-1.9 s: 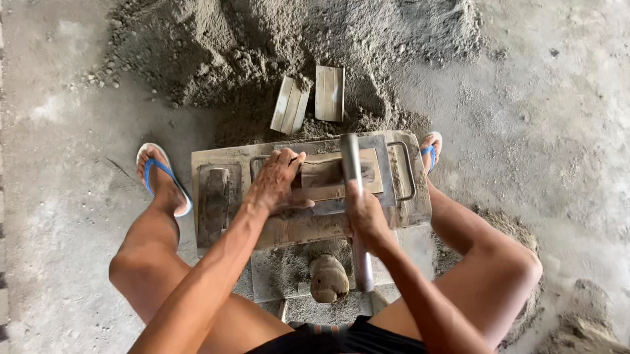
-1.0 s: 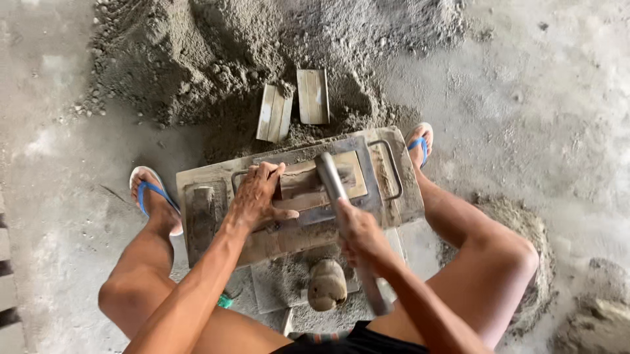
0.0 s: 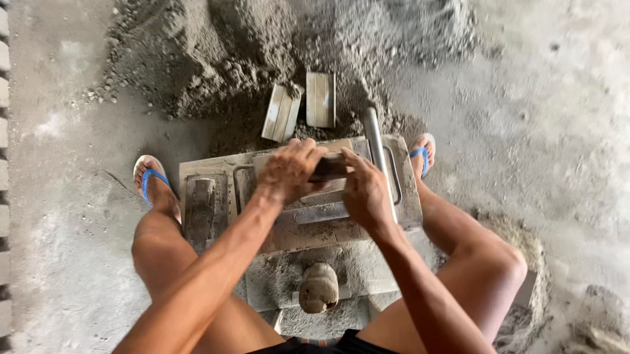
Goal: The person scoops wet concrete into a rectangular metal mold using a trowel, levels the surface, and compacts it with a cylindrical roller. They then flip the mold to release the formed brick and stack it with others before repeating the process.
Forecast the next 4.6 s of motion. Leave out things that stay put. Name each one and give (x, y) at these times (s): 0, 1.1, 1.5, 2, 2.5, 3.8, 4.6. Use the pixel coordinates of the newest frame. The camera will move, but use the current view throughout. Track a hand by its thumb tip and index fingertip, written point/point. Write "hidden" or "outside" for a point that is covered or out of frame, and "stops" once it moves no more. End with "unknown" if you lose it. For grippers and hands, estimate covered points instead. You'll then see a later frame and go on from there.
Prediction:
steel pipe roller: (380, 167) (170, 281) (357, 176) (386, 176) stops
wooden press block with handle: (315, 169) outside hidden hidden hidden hidden hidden
flat rectangular metal trowel: (525, 289) hidden hidden hidden (511, 272) (524, 338) (403, 204)
left hand: (322, 190)/(319, 162) (117, 306)/(92, 307) (224, 209)/(202, 184) (408, 165)/(382, 137) (512, 275)/(512, 273) (565, 304)/(564, 293) (296, 184)/(296, 166)
right hand: (353, 178)/(340, 155) (65, 314)/(39, 309) (339, 168)/(353, 147) (542, 217)/(541, 183) (510, 288)/(505, 295) (507, 342)/(508, 352) (396, 221)/(414, 210)

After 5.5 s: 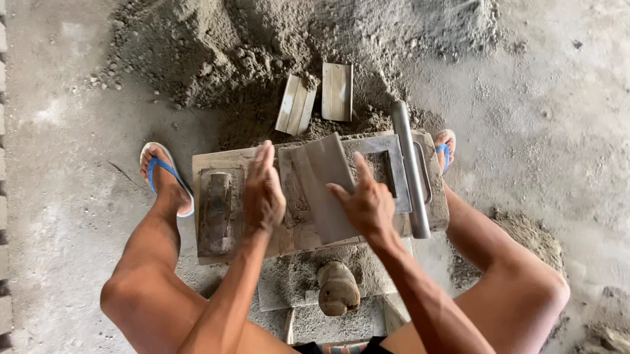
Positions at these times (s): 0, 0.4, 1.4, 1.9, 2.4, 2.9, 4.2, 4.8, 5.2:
flat rectangular metal trowel: (330, 189) (367, 188) (363, 158) (398, 177) (381, 186) (411, 158) (336, 193) (573, 203) (582, 287)
left hand: (271, 177)/(272, 150) (318, 179)/(314, 155) (311, 175)/(309, 151) (265, 183)/(270, 152) (317, 179)/(316, 153) (317, 174)/(316, 149) (270, 185)/(275, 153) (542, 182)/(567, 160) (569, 243)/(573, 227)
right hand: (326, 192)/(354, 162) (366, 185)/(403, 156) (369, 152)/(371, 142) (395, 180)/(413, 183) (386, 190)/(407, 199) (428, 159)/(444, 162) (348, 201)/(375, 179) (608, 236)/(629, 215) (620, 292)/(627, 280)

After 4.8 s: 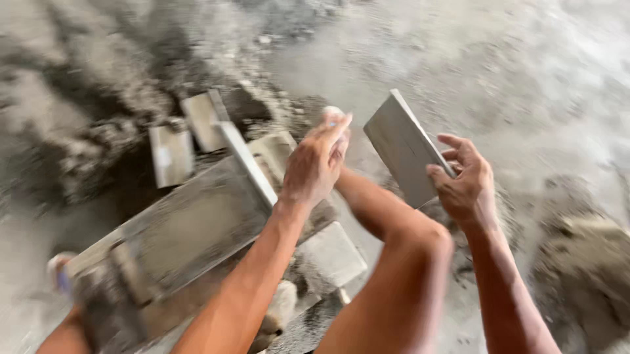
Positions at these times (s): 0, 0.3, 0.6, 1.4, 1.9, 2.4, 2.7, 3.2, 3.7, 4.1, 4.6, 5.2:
steel pipe roller: (256, 177) (256, 177) (256, 177) (256, 177) (256, 177) (256, 177) (256, 177) (253, 190) (257, 189) (267, 232) (171, 264) (183, 276)
dark metal press lid with handle: (106, 305) (106, 305) (106, 305) (106, 305) (106, 305) (106, 305) (86, 325) (189, 232) (196, 229) (198, 230) (190, 232) (195, 229)
flat rectangular metal trowel: (407, 148) (483, 205) (479, 216) stops
left hand: (347, 152)/(355, 122) (428, 183)/(431, 163) (323, 136)/(325, 121) (214, 119)/(220, 106) (139, 177)/(144, 167) (117, 294)/(86, 319) (84, 314)/(66, 330) (204, 246)/(181, 224) (212, 241)/(190, 223) (219, 239)/(196, 208) (193, 264)/(151, 222) (182, 271)/(148, 232)
right hand: (431, 173)/(442, 143) (508, 199)/(510, 183) (417, 186)/(416, 149) (304, 238)/(286, 232) (223, 141)/(228, 146) (145, 290)/(141, 289) (277, 196)/(284, 186) (278, 200)/(285, 209) (280, 198)/(286, 202) (282, 219)/(289, 205) (148, 260)/(171, 251) (154, 251)/(177, 272)

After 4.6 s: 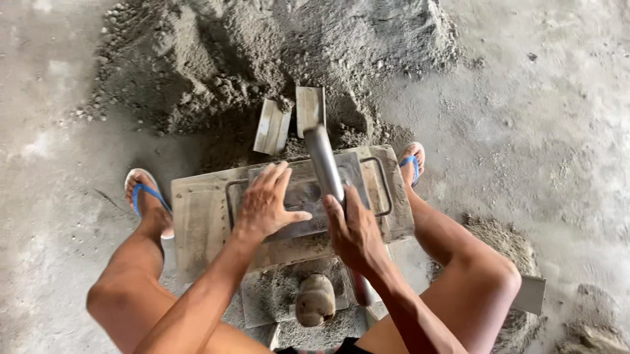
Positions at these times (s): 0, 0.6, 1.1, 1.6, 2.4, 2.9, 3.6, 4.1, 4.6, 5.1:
steel pipe roller: (340, 214) (329, 227) (325, 218) (329, 232) (330, 227) (330, 237) (398, 191) (385, 177) stops
rectangular metal mold with handles: (307, 197) (307, 197) (307, 197) (307, 197) (307, 197) (307, 197) (314, 208) (315, 218) (294, 163) (326, 322)
dark metal press lid with handle: (305, 197) (307, 197) (305, 199) (308, 197) (309, 196) (311, 198) (313, 207) (314, 217) (295, 161) (328, 323)
left hand: (310, 223)/(289, 176) (299, 226)/(281, 182) (301, 232)/(281, 185) (303, 234)/(281, 186) (297, 233)/(275, 186) (298, 233)/(275, 186) (236, 183)/(239, 189) (235, 205)/(241, 208) (225, 137)/(228, 145) (246, 288)/(255, 293)
right hand: (325, 204)/(326, 205) (308, 199)/(311, 223) (308, 205)/(314, 219) (316, 207)/(318, 232) (323, 211)/(321, 229) (318, 215)/(317, 236) (393, 200)/(401, 186) (373, 172)/(371, 182) (357, 131)/(357, 130) (409, 270)/(400, 276)

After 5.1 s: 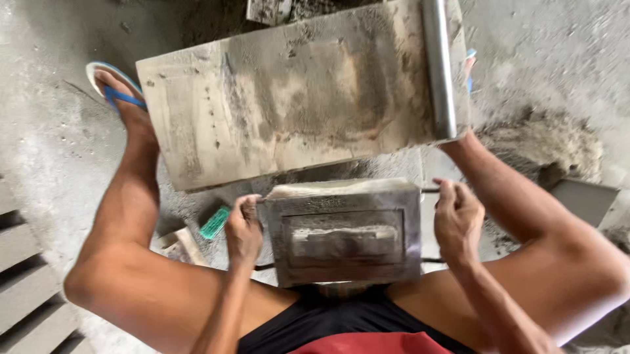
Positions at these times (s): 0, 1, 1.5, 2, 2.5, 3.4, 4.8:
rectangular metal mold with handles: (342, 238) (330, 185) stops
dark metal press lid with handle: (344, 239) (343, 232) (343, 232) (343, 232) (346, 231) (225, 138) (166, 114)
left hand: (245, 200)/(257, 202) (268, 198)/(267, 205) (104, 76)/(93, 45) (188, 113)/(196, 91) (373, 273)/(358, 223) (254, 157)/(216, 128) (256, 189)/(285, 193)
right hand: (453, 182)/(438, 187) (405, 146)/(399, 138) (204, 188)/(174, 170) (261, 59)/(271, 66) (424, 263)/(418, 215) (257, 150)/(223, 93) (396, 174)/(398, 193)

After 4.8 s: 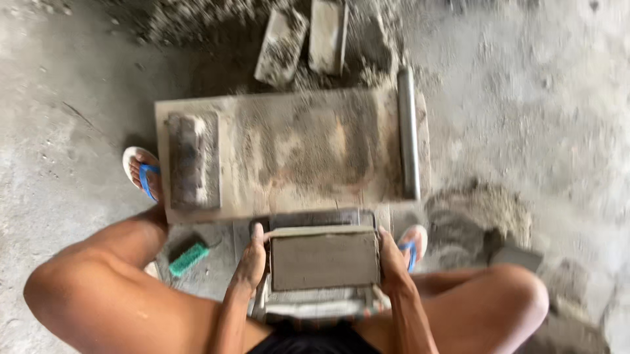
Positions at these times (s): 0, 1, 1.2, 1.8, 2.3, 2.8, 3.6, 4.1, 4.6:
fresh gray concrete brick: (324, 260) hidden hidden hidden hidden outside outside outside outside

